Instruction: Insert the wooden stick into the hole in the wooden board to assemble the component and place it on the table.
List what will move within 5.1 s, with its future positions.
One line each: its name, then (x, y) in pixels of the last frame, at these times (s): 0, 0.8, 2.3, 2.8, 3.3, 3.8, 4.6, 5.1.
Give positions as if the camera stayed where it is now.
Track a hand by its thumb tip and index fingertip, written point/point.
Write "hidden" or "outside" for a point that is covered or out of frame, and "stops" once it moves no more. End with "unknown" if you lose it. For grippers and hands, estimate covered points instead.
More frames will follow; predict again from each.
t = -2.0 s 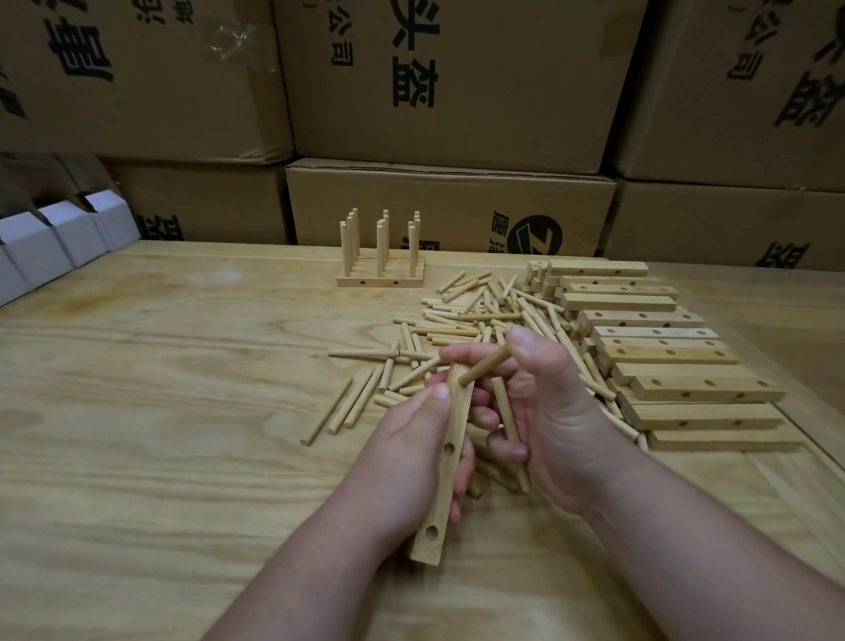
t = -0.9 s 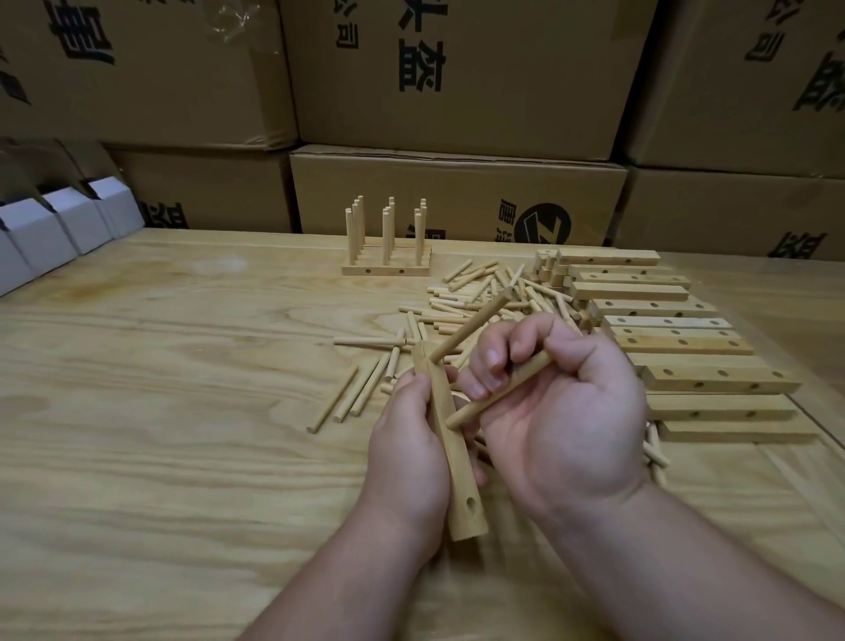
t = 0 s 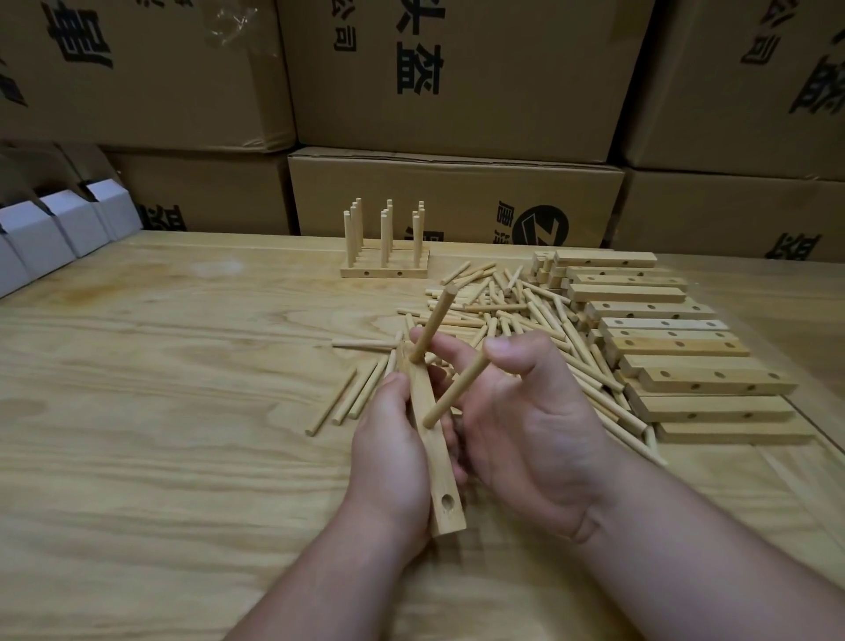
round wooden stick: (433, 324) (466, 338) (447, 330) (463, 339) (460, 338) (454, 336) (451, 328) (443, 327)
round wooden stick: (457, 389) (463, 397) (469, 391) (474, 393) (474, 393) (475, 392) (476, 385) (467, 384)
left hand: (411, 376)/(451, 407) (418, 378)/(454, 414) (417, 375)/(456, 409) (419, 380)/(458, 421) (409, 375)/(455, 423) (410, 373)/(452, 404) (402, 368)/(444, 378) (399, 367)/(443, 387)
right hand: (488, 351)/(392, 338) (480, 370)/(416, 348) (498, 350)/(459, 417) (491, 347)/(464, 423) (498, 355)/(464, 421) (502, 347)/(470, 414) (519, 333)/(457, 367) (497, 335)/(450, 385)

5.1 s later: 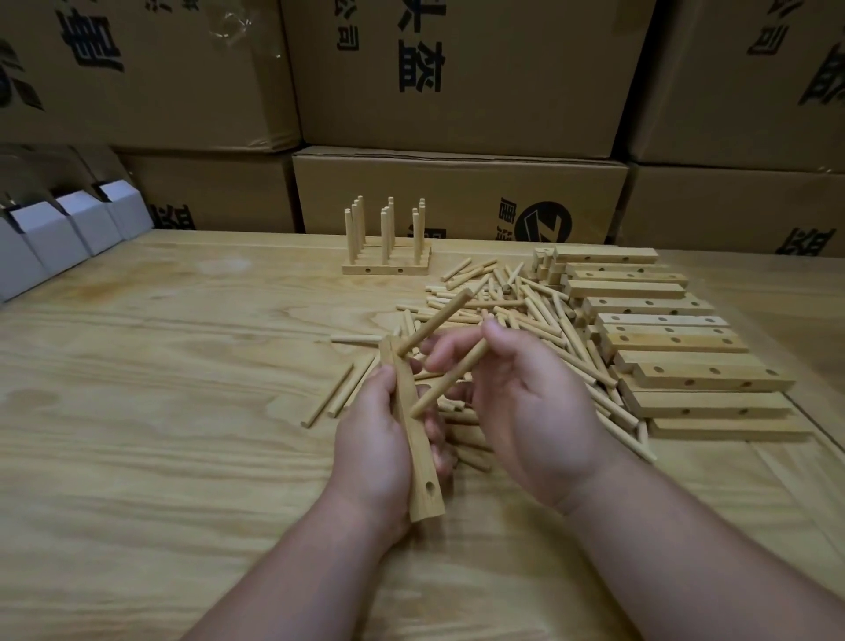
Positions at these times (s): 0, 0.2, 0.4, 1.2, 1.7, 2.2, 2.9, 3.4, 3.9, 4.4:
wooden board with holes: (412, 426) (405, 427) (420, 433) (427, 434) (424, 433) (427, 436) (443, 377) (448, 378) (458, 378) (418, 379)
round wooden stick: (434, 322) (407, 319) (439, 325) (454, 332) (448, 330) (453, 333) (449, 285) (461, 289) (447, 282) (438, 284)
round wooden stick: (450, 377) (436, 390) (465, 384) (470, 392) (466, 389) (471, 396) (480, 319) (490, 325) (493, 316) (458, 327)
round wooden stick: hidden hidden hidden hidden hidden hidden (593, 426) (593, 426) (586, 426) (514, 393)
left hand: (391, 362)/(433, 381) (392, 364)/(428, 387) (401, 364)/(435, 407) (407, 371)/(437, 399) (399, 370)/(435, 408) (404, 371)/(433, 398) (433, 359)/(466, 379) (439, 358)/(471, 378) (470, 373)/(484, 377) (404, 353)/(451, 385)
right hand: (481, 329)/(433, 377) (462, 363)/(455, 404) (497, 333)/(487, 389) (491, 376)/(498, 368) (499, 358)/(501, 362) (505, 367)/(501, 372) (594, 293)/(583, 299) (576, 419)/(603, 414) (584, 413)/(594, 417) (512, 401)/(516, 388)

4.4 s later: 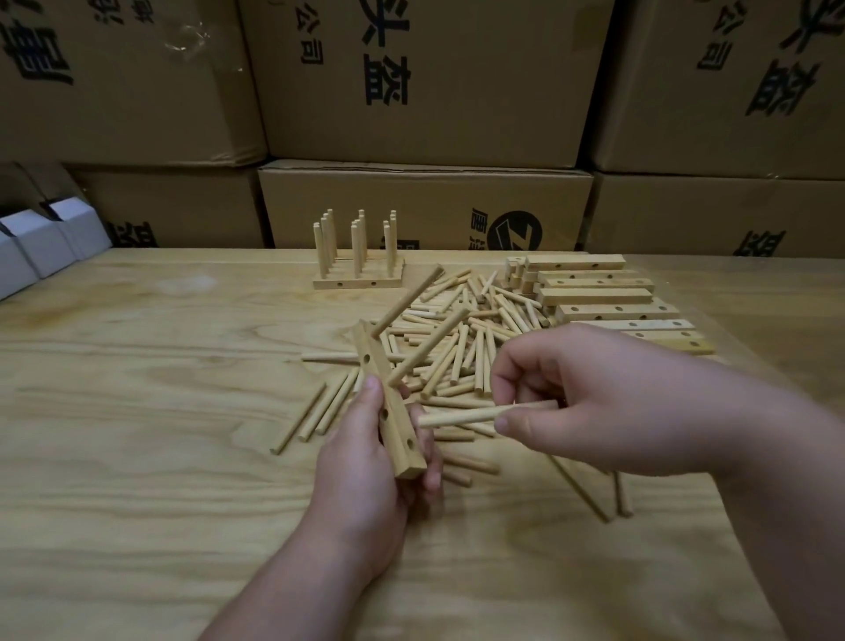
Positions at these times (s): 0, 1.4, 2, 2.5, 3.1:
wooden board with holes: (389, 399) (388, 401) (381, 376) (368, 298) (367, 293)
round wooden stick: (407, 300) (432, 327) (330, 290) (334, 234) (330, 259)
round wooden stick: (429, 344) (447, 381) (389, 305) (392, 244) (366, 257)
round wooden stick: (486, 414) (456, 454) (452, 323) (431, 252) (396, 253)
left hand: (375, 371)/(424, 404) (376, 375)/(399, 435) (394, 370)/(415, 369) (392, 360)/(409, 349) (386, 371)/(402, 378)
right hand: (486, 419)/(490, 406) (439, 485)/(441, 482) (430, 383)/(448, 388) (405, 303)/(403, 293) (393, 281)/(395, 281)

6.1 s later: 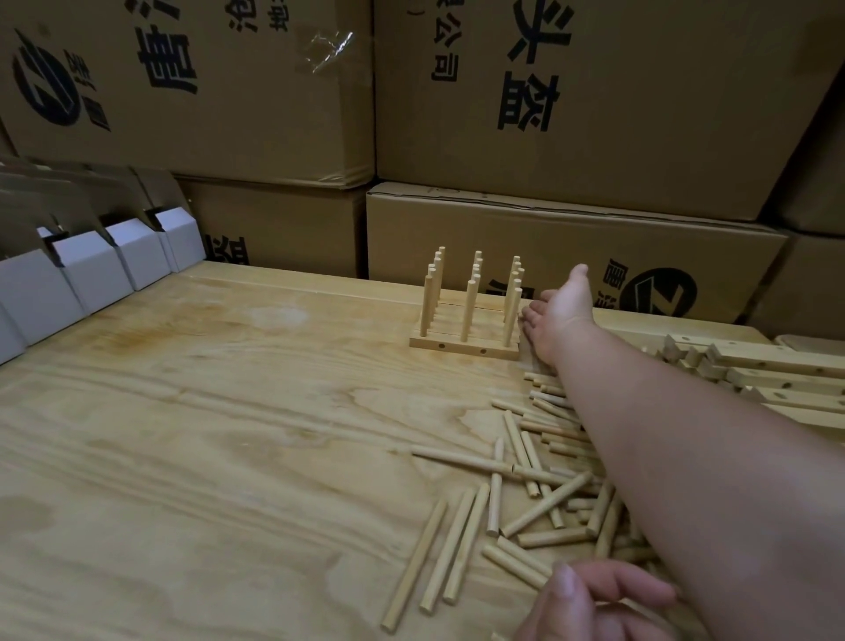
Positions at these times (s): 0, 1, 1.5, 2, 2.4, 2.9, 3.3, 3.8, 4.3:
wooden board with holes: hidden hidden hidden hidden outside outside outside (617, 634) outside
right hand: (573, 266)/(542, 297) (574, 263)/(548, 297) (575, 265)/(542, 300) (600, 256)/(587, 264) outside outside outside (717, 578)/(727, 569) (683, 611)/(685, 623)

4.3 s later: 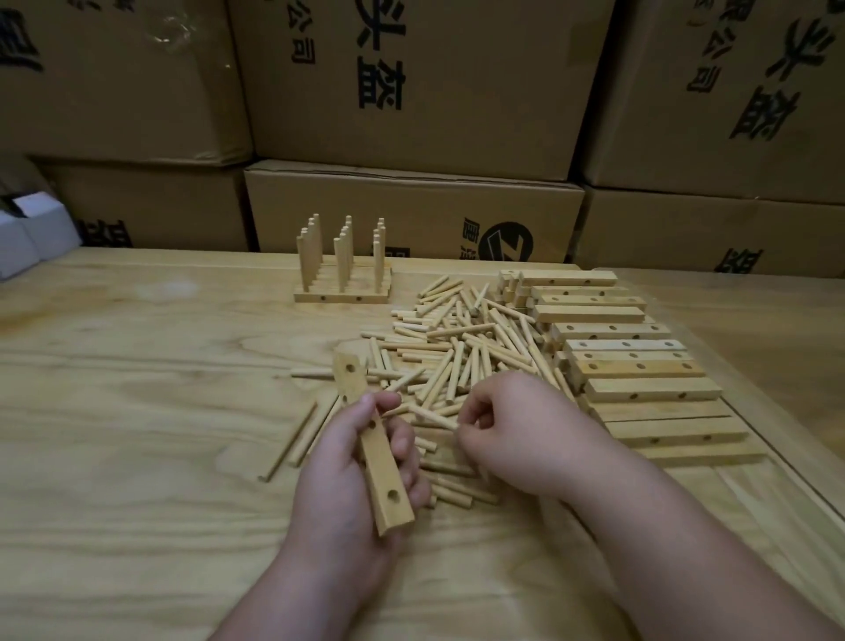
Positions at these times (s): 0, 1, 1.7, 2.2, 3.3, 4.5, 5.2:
wooden board with holes: (372, 443) (417, 465) (424, 525) (438, 540) (406, 432) (401, 429) (407, 435)
round wooden stick: (442, 420) (473, 369) (459, 406) (469, 410) (429, 326) (426, 324) (438, 331)
round wooden stick: hidden hidden hidden hidden (561, 466) (460, 390) (447, 395)
left hand: (378, 399)/(400, 403) (403, 401)/(454, 399) (391, 400)/(436, 473) (411, 407)/(447, 462) (382, 394)/(420, 412) (376, 387)/(413, 417) (383, 388)/(419, 415)
right hand: (462, 428)/(465, 435) (465, 374)/(464, 379) (426, 413)/(433, 414) (434, 411)/(442, 427) (508, 419)/(542, 444) (496, 372)/(481, 354) (477, 366)/(464, 367)

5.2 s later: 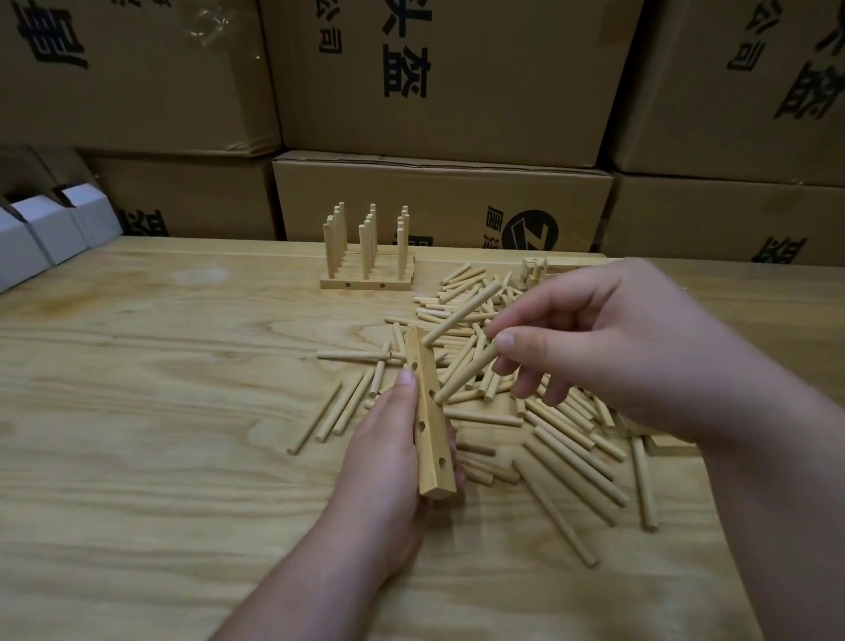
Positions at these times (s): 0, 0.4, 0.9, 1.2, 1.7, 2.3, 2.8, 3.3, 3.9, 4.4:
wooden board with holes: (430, 412) (438, 419) (447, 435) (441, 429) (420, 414) (413, 400) (402, 405) (417, 408) stops
round wooden stick: (462, 312) (472, 314) (452, 350) (452, 340) (427, 312) (376, 308) (405, 309) (438, 312) (438, 315) (444, 319)
round wooden stick: (471, 370) (475, 370) (476, 393) (478, 381) (449, 354) (414, 334) (427, 346) (447, 366) (453, 361) (460, 369)
round wooden stick: (482, 418) (482, 418) (482, 418) (482, 418) (482, 418) (482, 400) (484, 407) (467, 419) (468, 433) (464, 438)
left hand: (407, 367)/(442, 394) (420, 371)/(457, 409) (429, 384)/(465, 397) (427, 374)/(456, 388) (392, 367)/(446, 400) (392, 371)/(434, 375) (379, 368)/(423, 368) (395, 374)/(437, 373) (385, 380)/(429, 401) (389, 379)/(433, 372)
right hand: (501, 343)/(488, 342) (504, 339)/(500, 344) (438, 366)/(451, 375) (434, 354)/(448, 351) (491, 272)/(475, 314) (500, 405)/(506, 413) (492, 387)/(484, 393) (484, 393)/(441, 402) (423, 423)/(431, 458) (425, 432)/(443, 465)

